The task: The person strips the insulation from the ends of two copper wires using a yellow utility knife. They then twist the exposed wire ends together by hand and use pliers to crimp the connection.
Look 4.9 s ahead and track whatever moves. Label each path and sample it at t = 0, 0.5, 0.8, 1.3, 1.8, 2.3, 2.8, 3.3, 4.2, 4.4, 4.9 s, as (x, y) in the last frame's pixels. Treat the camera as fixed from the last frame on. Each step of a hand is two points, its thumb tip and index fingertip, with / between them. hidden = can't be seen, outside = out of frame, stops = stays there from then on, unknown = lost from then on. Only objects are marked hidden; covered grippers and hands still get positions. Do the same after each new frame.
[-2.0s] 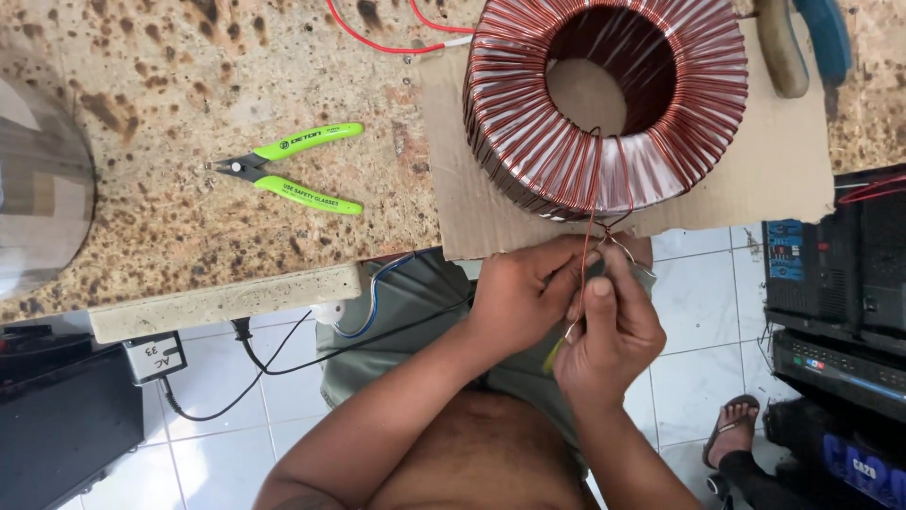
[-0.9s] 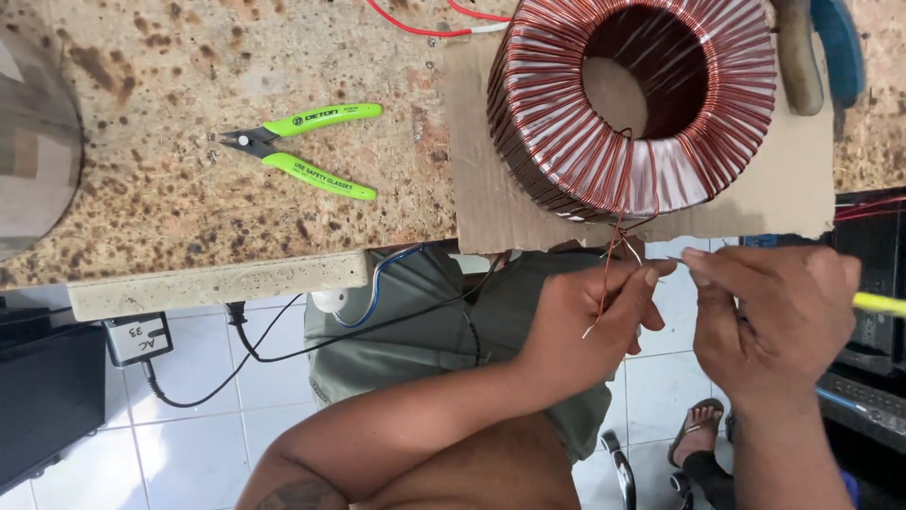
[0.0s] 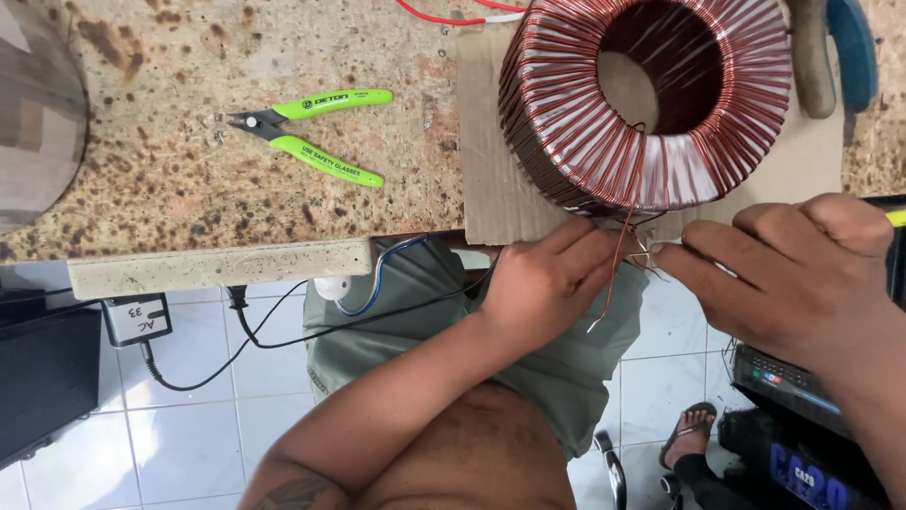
yellow-handled knife: (800, 241) (787, 232) (798, 320) (794, 246) (707, 290) (642, 322) (593, 347) hidden hidden (622, 279) (632, 284)
pair of copper wire ends: (640, 249) (627, 240) (641, 255) (634, 247) (651, 251) (666, 250) (670, 239) (644, 244) (629, 243) (660, 247) (682, 261)
left hand: (612, 253)/(619, 247) (618, 249)/(636, 237) (613, 252)/(635, 237) (612, 247)/(635, 239) (649, 276)/(652, 236) (669, 282)/(665, 233) (668, 255)/(662, 254) (646, 250)/(646, 252) (634, 263)/(649, 242) (638, 257)/(655, 235) (664, 258)/(681, 243)
right hand: (687, 226)/(667, 249) (664, 261)/(654, 248) (648, 371)/(661, 341) (656, 264)/(670, 255) (685, 337)/(684, 319) (633, 297)/(640, 286) (603, 329)/(590, 315) (635, 263)/(655, 246) (611, 261)/(616, 250) (627, 291)/(625, 266) (636, 288)/(624, 269)

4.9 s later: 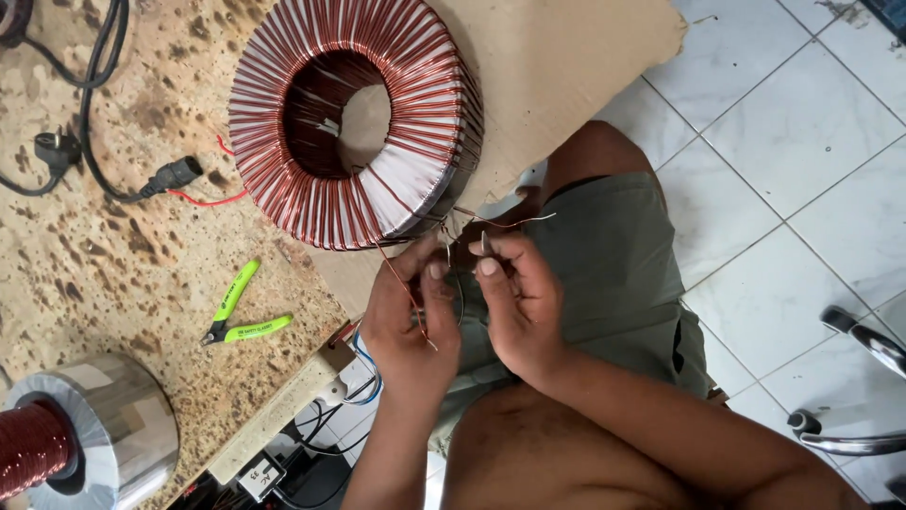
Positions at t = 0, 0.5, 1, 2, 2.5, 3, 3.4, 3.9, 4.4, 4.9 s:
yellow-handled knife: (488, 261) (517, 302) (548, 347) (519, 197) (509, 263) (501, 314) (459, 309) (455, 273) (542, 280) (558, 284)
pair of copper wire ends: (447, 246) (431, 245) (422, 251) (444, 240) (444, 234) (451, 229) (443, 241) (447, 236) (438, 239) (434, 238)
left hand: (424, 260)/(431, 235) (425, 255)/(457, 245) (411, 268)/(436, 278) (428, 260)/(442, 243) (431, 261)/(437, 238) (429, 245)/(462, 262) (424, 244)/(449, 247) (427, 253)/(440, 229) (419, 258)/(437, 272) (418, 256)/(436, 268)
right hand: (490, 264)/(475, 253) (450, 234)/(440, 233) (551, 334)/(534, 303) (500, 240)/(460, 230) (618, 201)/(635, 205) (504, 292)/(478, 276) (452, 265)/(429, 269) (459, 273)/(449, 256) (468, 247)/(449, 231) (472, 269)/(450, 268)

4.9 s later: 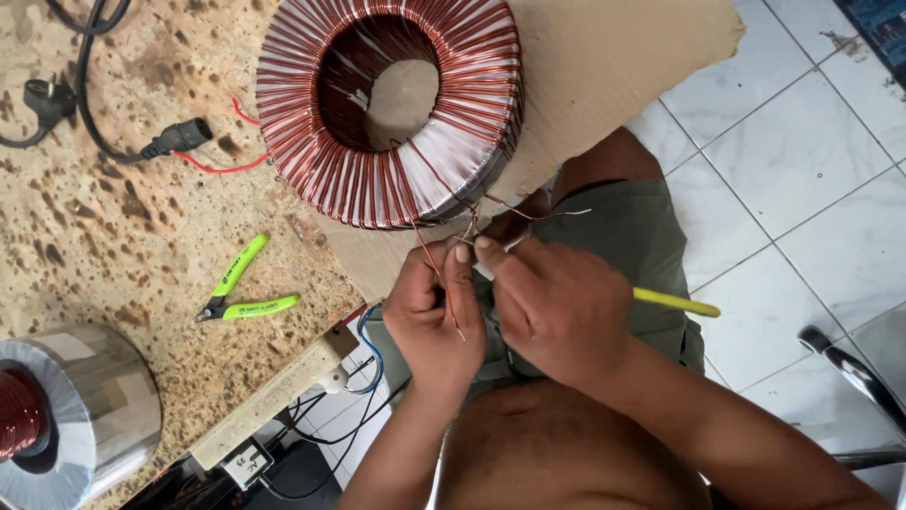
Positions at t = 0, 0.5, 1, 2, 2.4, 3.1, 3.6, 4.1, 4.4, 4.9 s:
yellow-handled knife: (595, 283) (617, 270) (561, 270) (592, 263) (609, 235) (607, 210) (610, 198) (593, 248) (597, 247) (568, 254)
pair of copper wire ends: (471, 227) (468, 229) (470, 227) (474, 230) (475, 229) (480, 227) (482, 226) (483, 226) (473, 225) (484, 213)
left hand: (454, 244)/(471, 258) (457, 243)/(474, 248) (451, 251)/(465, 219) (458, 257)/(469, 225) (470, 258)/(476, 217) (474, 256)/(489, 231) (480, 262)/(484, 225) (472, 262)/(484, 221) (463, 257)/(476, 218) (478, 242)/(476, 223)
right hand: (505, 263)/(482, 260) (505, 251)/(486, 247) (505, 244)/(489, 228) (510, 239)/(497, 232) (501, 241)/(486, 265) (493, 234)/(479, 243) (506, 253)/(491, 267) (521, 236)/(520, 226) (534, 244)/(543, 227) (499, 206)/(509, 202)

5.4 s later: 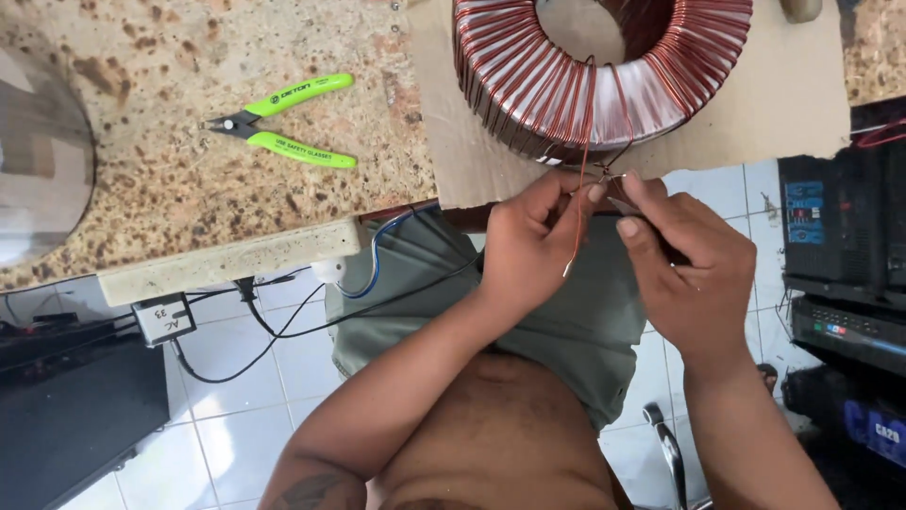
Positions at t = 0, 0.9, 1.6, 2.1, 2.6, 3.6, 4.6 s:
yellow-handled knife: (665, 237) (771, 226) (756, 210) (728, 259) (644, 238) (764, 181) (821, 76)
left hand: (593, 190)/(598, 203) (602, 189)/(598, 212) (602, 192)/(616, 209) (616, 191)/(609, 169) (604, 164)/(621, 197) (576, 180)/(596, 188) (578, 204)/(588, 211)
right hand: (628, 219)/(634, 176) (683, 208)/(686, 170) (635, 178)/(628, 179) (705, 239)/(698, 216) (646, 221)/(646, 191) (775, 156)/(774, 126) (611, 158)/(613, 188)

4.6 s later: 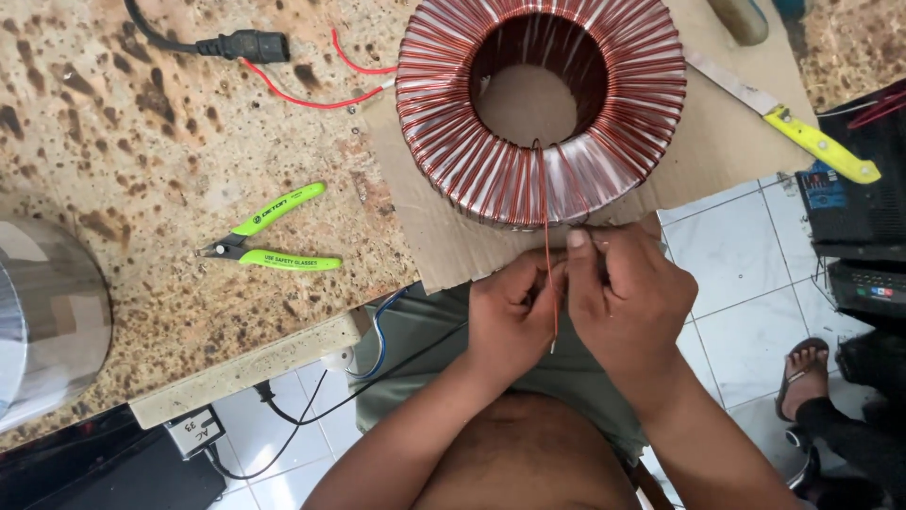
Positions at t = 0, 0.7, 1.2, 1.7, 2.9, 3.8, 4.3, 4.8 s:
yellow-handled knife: (776, 113) (776, 113) (776, 113) (793, 138) (623, 298) (769, 126) stops
pair of copper wire ends: (580, 234) (577, 250) (583, 243) (596, 238) (596, 247) (577, 247) (575, 256) (582, 258)
left hand: (558, 267)/(570, 274) (529, 307)/(539, 306) (567, 269)/(582, 252) (593, 242)/(606, 255) (589, 249)/(594, 238) (575, 272)/(573, 281) (528, 298)/(535, 279) (515, 292)/(528, 271)
right hand: (579, 227)/(588, 253) (578, 237)/(625, 215) (723, 183)/(753, 124) (813, 150)/(822, 92) (637, 297)/(661, 246) (670, 235)/(674, 206) (563, 239)/(578, 233) (604, 263)/(575, 310)

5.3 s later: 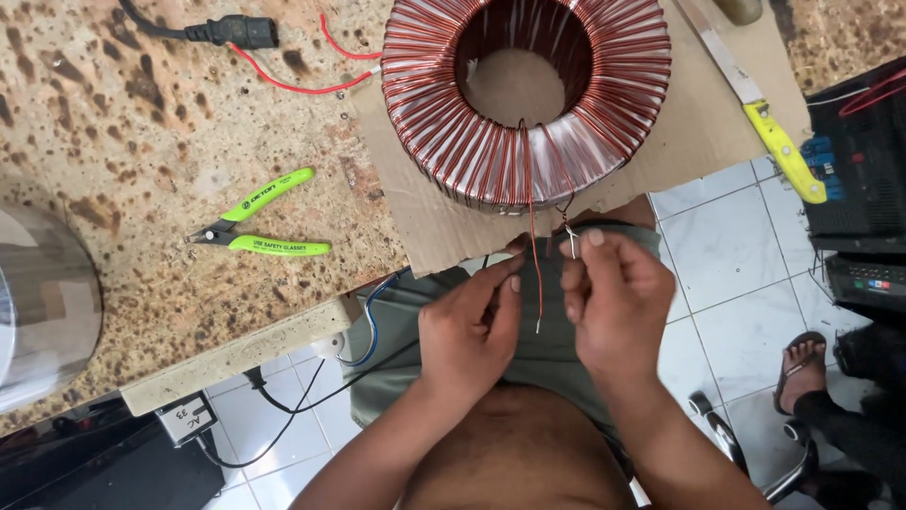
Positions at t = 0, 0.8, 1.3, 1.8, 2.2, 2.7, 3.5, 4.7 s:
pliers with blue and tan handles: (742, 9) (742, 9) (742, 9) outside (827, 183) (625, 312) (620, 308) (610, 321)
left hand: (511, 277)/(522, 258) (504, 282)/(516, 262) (506, 288)/(516, 268) (511, 316)/(511, 332) (534, 276)/(544, 258) (559, 226)/(579, 222) (569, 220)/(587, 208) (575, 218)/(591, 214)
right hand: (592, 236)/(566, 252) (580, 260)/(605, 250) (614, 257)/(592, 315) outside (777, 196)/(769, 144) (611, 337)/(625, 274) (602, 328)/(619, 267) (591, 342)/(620, 276)

